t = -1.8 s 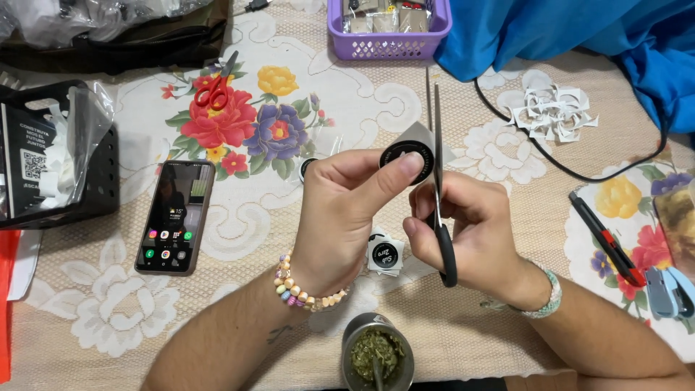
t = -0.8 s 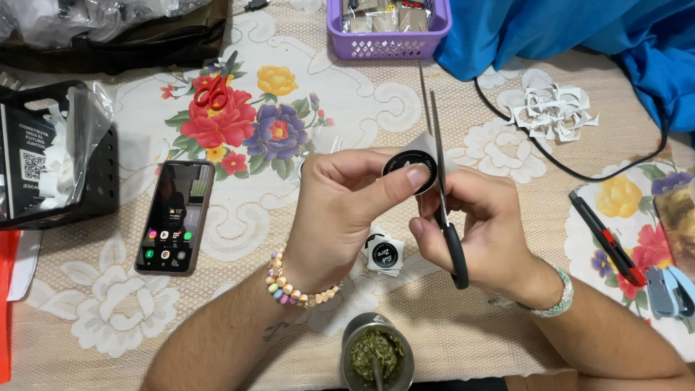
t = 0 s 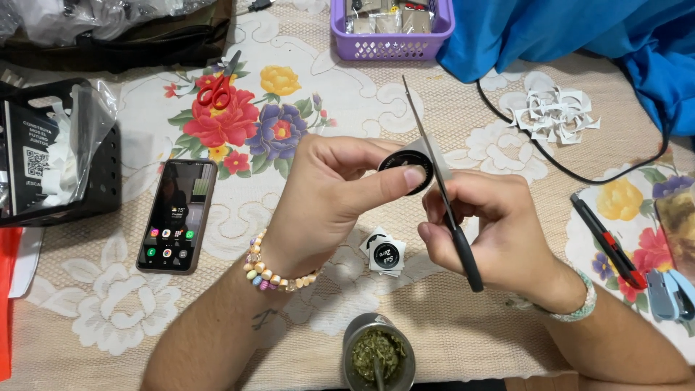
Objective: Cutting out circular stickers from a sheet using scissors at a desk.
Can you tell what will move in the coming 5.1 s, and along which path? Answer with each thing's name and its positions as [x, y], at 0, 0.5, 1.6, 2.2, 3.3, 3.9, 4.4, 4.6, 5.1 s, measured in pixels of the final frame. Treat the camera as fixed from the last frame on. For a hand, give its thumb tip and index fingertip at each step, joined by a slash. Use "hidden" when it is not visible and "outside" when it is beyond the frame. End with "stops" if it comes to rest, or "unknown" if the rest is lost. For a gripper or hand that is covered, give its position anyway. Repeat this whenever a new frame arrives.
right hand: [420, 225]/[434, 227] [424, 230]/[438, 231] [419, 229]/[433, 228] [420, 232]/[433, 233] [421, 230]/[434, 232] [422, 231]/[439, 232] [426, 232]/[442, 232] [429, 234]/[445, 235] [430, 226]/[448, 228]

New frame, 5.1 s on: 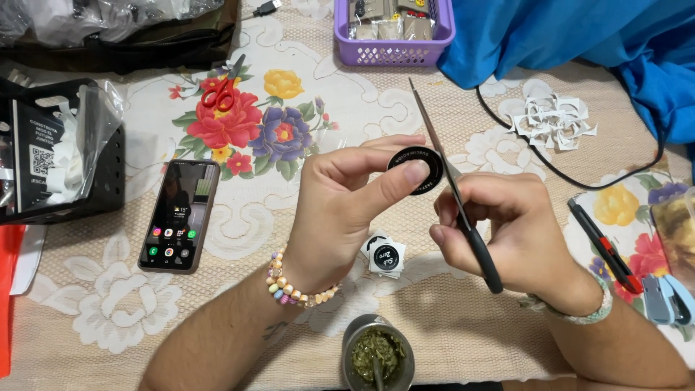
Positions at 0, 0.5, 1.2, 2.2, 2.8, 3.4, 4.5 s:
black-handled scissors: [456, 198] [455, 203] [461, 204] [483, 144] [462, 206] [455, 223] [455, 223]
round black sticker: [416, 171] [418, 183] [416, 181] [402, 156] [344, 181] [334, 193] [342, 197]
left hand: [422, 173]/[424, 161] [426, 185]/[429, 176] [427, 182]/[428, 171] [412, 156]/[415, 144] [349, 182]/[347, 170] [334, 196]/[335, 185] [340, 201]/[344, 189]
right hand: [431, 227]/[448, 229] [429, 231]/[451, 233] [436, 232]/[453, 233] [440, 170]/[452, 180] [447, 227]/[461, 197] [397, 174]/[401, 161] [486, 114]/[494, 115]

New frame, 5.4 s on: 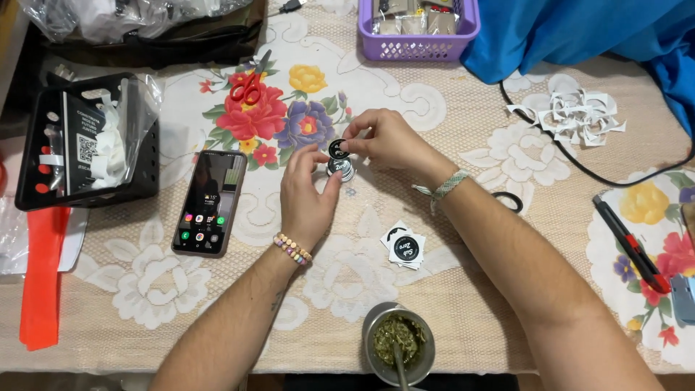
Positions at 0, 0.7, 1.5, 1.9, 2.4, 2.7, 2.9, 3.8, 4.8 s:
round black sticker: [339, 149] [349, 162] hidden hidden hidden hidden hidden hidden hidden
stack of round black stickers: [341, 168] [346, 171] [350, 190] [346, 193] [345, 188] stops
metal mate cup with straw: [397, 343] [397, 343] [397, 343] [397, 343] [397, 343] [397, 343] [397, 343] [398, 341] outside
left hand: [339, 173]/[328, 163] [366, 192]/[356, 160] [367, 195]/[368, 171] [370, 201]/[368, 177] [371, 194]/[367, 175] [370, 194]/[366, 173] [372, 195]/[368, 172] [361, 182]/[369, 168] [352, 176]/[362, 166]
right hand: [346, 150]/[347, 143] [356, 159]/[356, 153] [364, 197]/[377, 201] [363, 181]/[376, 190] [363, 175]/[364, 184] [365, 173]/[364, 187] [371, 169]/[360, 188] [400, 390]/[388, 281] outside

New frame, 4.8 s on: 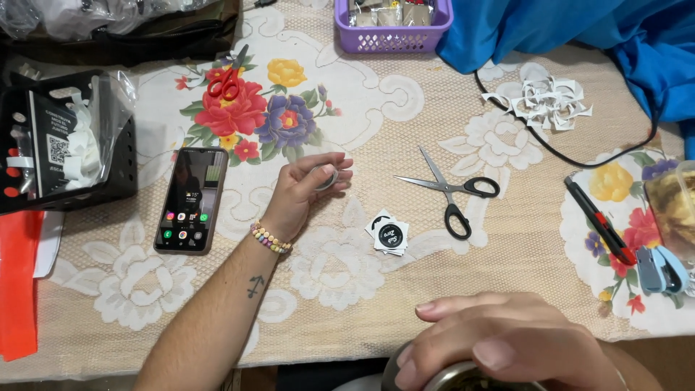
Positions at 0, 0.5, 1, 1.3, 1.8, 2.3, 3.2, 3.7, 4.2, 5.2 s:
stack of round black stickers: [325, 177] [323, 174] [326, 171] [327, 172] [338, 183] [339, 173] [338, 172] [321, 165] stops
metal mate cup with straw: [456, 378] [460, 376] [349, 315] [355, 299] stops
black sticker on white square backing: [391, 236] [391, 236] [391, 236] [391, 236] [391, 236] [391, 236] [391, 237] [394, 203] [400, 180] [377, 193]
left hand: [332, 168]/[343, 157] [325, 166]/[332, 149] [330, 168]/[328, 156] [332, 165]/[333, 155] [346, 183]/[341, 141] [345, 182]/[340, 156] [337, 176]/[330, 162] [334, 158]/[323, 139] [385, 191]/[382, 165] [382, 190]/[394, 185]
right hand: outside/[484, 351] [466, 352]/[445, 361] [354, 366]/[324, 275] [357, 342]/[331, 264] [344, 186]/[347, 121] [333, 187]/[333, 152] [390, 251]/[393, 220] [388, 210]/[387, 201] [391, 186]/[395, 173] [460, 231]/[453, 175]

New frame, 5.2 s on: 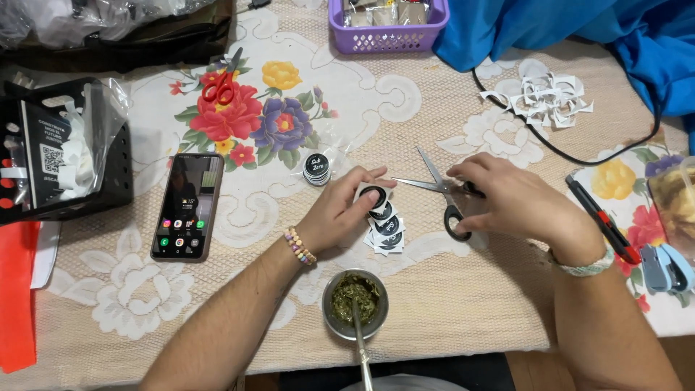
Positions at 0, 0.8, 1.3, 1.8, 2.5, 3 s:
black-handled scissors: [446, 189] [443, 193] [450, 169] [426, 126] [411, 153] [411, 154]
black sticker on white square backing: [372, 197] [378, 211] [375, 181] [383, 149] [377, 136] [384, 141]
left hand: [378, 193]/[390, 188] [384, 207]/[382, 206] [381, 180]/[384, 174] [392, 150]/[390, 142] [392, 134]/[386, 138] [399, 138]/[392, 148]
right hand: [459, 233]/[451, 175] [467, 215]/[457, 199] [429, 209]/[433, 180] [393, 154]/[406, 145] [379, 181]/[394, 176] [380, 189]/[391, 187]

